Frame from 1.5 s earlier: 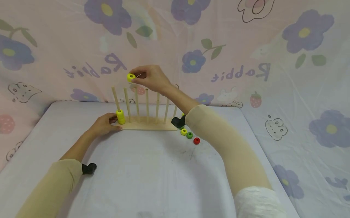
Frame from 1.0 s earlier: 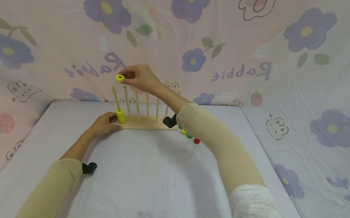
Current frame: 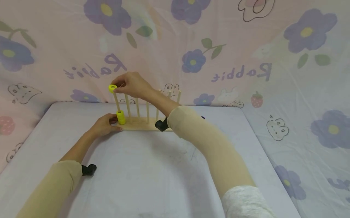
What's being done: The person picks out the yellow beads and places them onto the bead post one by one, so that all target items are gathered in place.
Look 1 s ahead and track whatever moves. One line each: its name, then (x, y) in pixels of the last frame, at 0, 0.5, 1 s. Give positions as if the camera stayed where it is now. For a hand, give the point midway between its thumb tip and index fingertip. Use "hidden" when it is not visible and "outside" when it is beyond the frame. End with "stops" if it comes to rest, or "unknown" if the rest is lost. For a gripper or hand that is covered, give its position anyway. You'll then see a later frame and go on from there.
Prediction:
yellow bead: (113, 88) (112, 89) (119, 110)

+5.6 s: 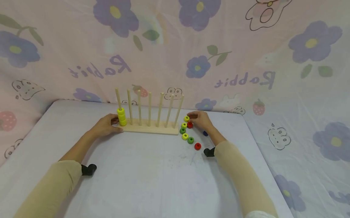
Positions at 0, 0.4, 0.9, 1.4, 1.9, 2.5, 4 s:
yellow bead: (186, 119) (186, 118) (187, 118) (190, 113) (190, 109) (190, 98) (160, 80)
right hand: (189, 118) (188, 118) (188, 118) (191, 114) (191, 109) (191, 98) (160, 80)

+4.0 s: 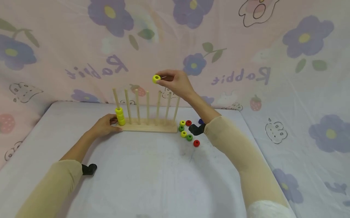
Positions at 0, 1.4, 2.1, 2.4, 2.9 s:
yellow bead: (156, 78) (121, 80) (114, 84) (113, 86) (116, 96)
right hand: (157, 78) (120, 81) (114, 84) (113, 86) (114, 88)

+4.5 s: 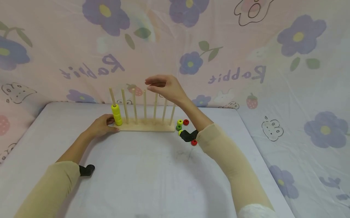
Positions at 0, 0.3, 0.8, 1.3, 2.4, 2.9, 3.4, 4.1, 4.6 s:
right hand: (148, 84) (157, 87) (170, 95) (179, 106) (186, 128) (185, 133) (182, 135) (181, 134) (183, 129)

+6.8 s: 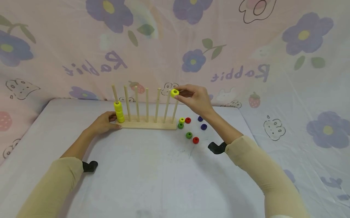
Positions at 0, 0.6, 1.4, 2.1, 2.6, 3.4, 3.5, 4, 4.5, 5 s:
yellow bead: (174, 93) (163, 84) (142, 80) (125, 78) (116, 79) (112, 84) (112, 84) (112, 86) (117, 101) (117, 101)
right hand: (176, 94) (165, 84) (143, 80) (125, 78) (117, 79) (113, 83) (113, 83) (115, 85) (117, 80) (133, 74)

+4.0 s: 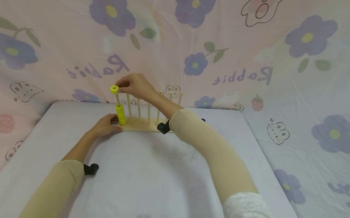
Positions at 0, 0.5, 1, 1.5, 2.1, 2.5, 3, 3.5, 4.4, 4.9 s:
yellow bead: (114, 89) (119, 103) stops
right hand: (117, 88) (119, 83) (135, 77) (154, 77) (173, 83) (183, 89) (187, 106) (187, 114) (185, 123) (184, 122)

